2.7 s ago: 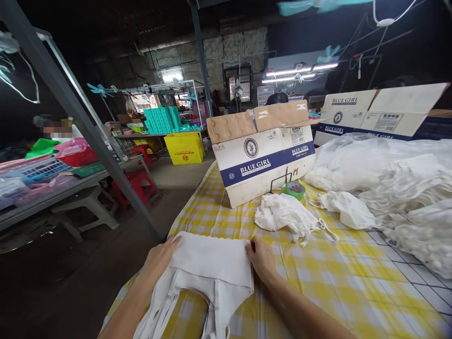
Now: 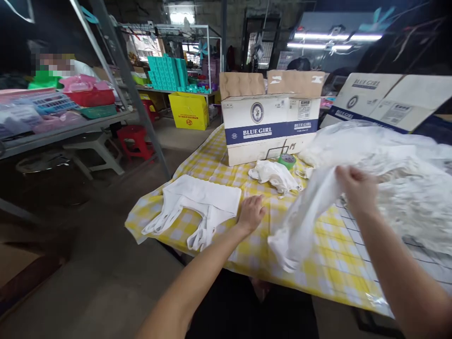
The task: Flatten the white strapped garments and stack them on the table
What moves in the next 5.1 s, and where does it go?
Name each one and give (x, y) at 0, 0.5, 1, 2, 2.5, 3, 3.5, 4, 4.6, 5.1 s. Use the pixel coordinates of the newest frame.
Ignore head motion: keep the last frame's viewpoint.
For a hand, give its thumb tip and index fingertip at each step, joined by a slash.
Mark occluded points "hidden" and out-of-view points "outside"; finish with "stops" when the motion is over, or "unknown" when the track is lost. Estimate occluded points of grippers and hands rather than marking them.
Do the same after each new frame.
white strapped garment: (287, 207) (293, 229) (277, 221) (287, 209) (301, 203) (315, 206) (286, 235) (285, 236) (302, 208) (290, 230)
left hand: (265, 208)/(266, 198) (277, 232)/(274, 228) (261, 195)/(261, 195) (283, 191)/(282, 190) (254, 164)/(258, 162) (256, 163)/(263, 160) (252, 227)/(250, 227) (274, 225)/(275, 220) (283, 177)/(280, 181) (283, 185)/(283, 192)

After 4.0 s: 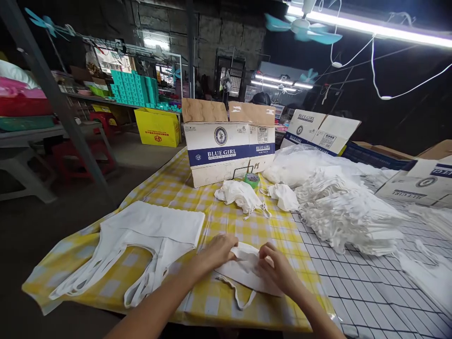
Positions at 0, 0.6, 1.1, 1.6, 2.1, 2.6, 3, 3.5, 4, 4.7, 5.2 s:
white strapped garment: (247, 268) (255, 238) (245, 266) (244, 232) (252, 237) (275, 251) (281, 258) (278, 249) (265, 242) (262, 238) (239, 244)
left hand: (237, 256)/(238, 250) (233, 208)/(232, 211) (237, 214)/(238, 221) (211, 184)/(215, 187) (268, 211)/(270, 221) (261, 201)/(268, 199) (281, 266)/(282, 268) (276, 231)/(263, 242) (280, 214)/(277, 230) (221, 200)/(223, 196) (238, 238)/(236, 238)
right hand: (262, 260)/(263, 263) (294, 223)/(296, 224) (268, 236)/(266, 230) unknown

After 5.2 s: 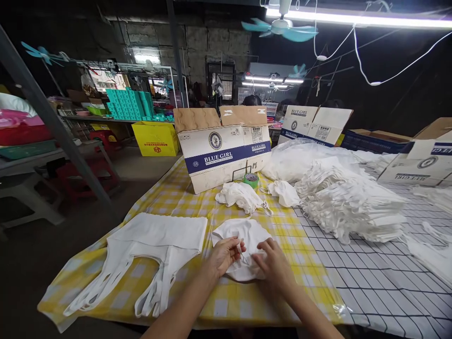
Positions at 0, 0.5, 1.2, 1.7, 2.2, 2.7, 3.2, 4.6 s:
white strapped garment: (242, 245) (250, 244) (252, 247) (255, 240) (250, 239) (246, 238) (253, 268) (262, 261)
left hand: (240, 239)/(239, 239) (214, 214)/(216, 207) (261, 244)/(260, 230) (266, 211)/(266, 218) (263, 210)/(265, 215) (238, 212)/(241, 208) (235, 243)/(239, 238) (247, 242)/(247, 243)
right hand: (259, 255)/(259, 251) (283, 227)/(282, 224) (275, 216)/(269, 223) (263, 240)/(259, 239) (268, 229)/(266, 229) (322, 229)/(326, 243) (286, 244)/(277, 235) (276, 221)/(270, 222)

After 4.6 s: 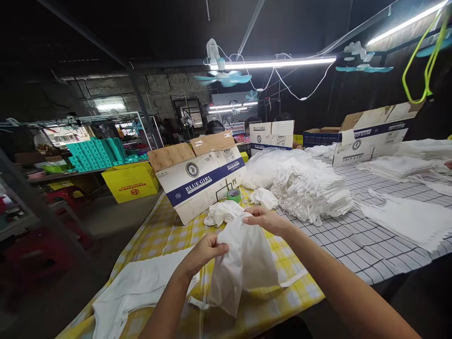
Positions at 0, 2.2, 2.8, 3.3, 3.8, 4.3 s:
white strapped garment: (244, 259) (262, 251) (255, 263) (253, 263) (253, 262) (248, 254)
left hand: (230, 248)/(232, 251) (184, 229)/(186, 229) (218, 252)/(212, 256) (222, 256)/(220, 239) (219, 252)/(214, 252) (215, 245)/(214, 248)
right hand: (245, 223)/(244, 226) (328, 186)/(324, 192) (283, 233)/(290, 235) (274, 234)/(272, 224) (281, 235)/(285, 232) (277, 226)/(277, 227)

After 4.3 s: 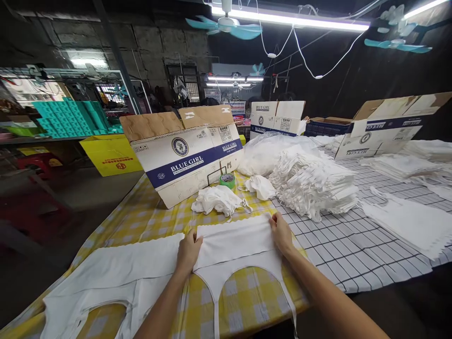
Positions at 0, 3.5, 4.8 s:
left hand: (201, 236)/(199, 240) (267, 256)/(268, 236) (260, 258)/(261, 247)

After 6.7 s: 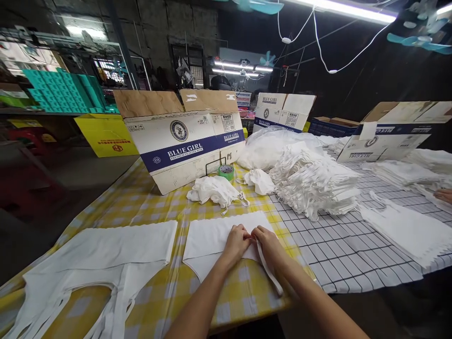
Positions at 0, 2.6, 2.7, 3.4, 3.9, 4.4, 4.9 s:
white strapped garment: (225, 241) (229, 246) (222, 255) (214, 258) (221, 248) (227, 246) (228, 244)
left hand: (250, 239)/(255, 242) (209, 259)/(212, 240) (208, 258)/(212, 240) (227, 289)/(232, 299) (226, 274)/(226, 291) (212, 258)/(215, 257) (213, 249)/(216, 251)

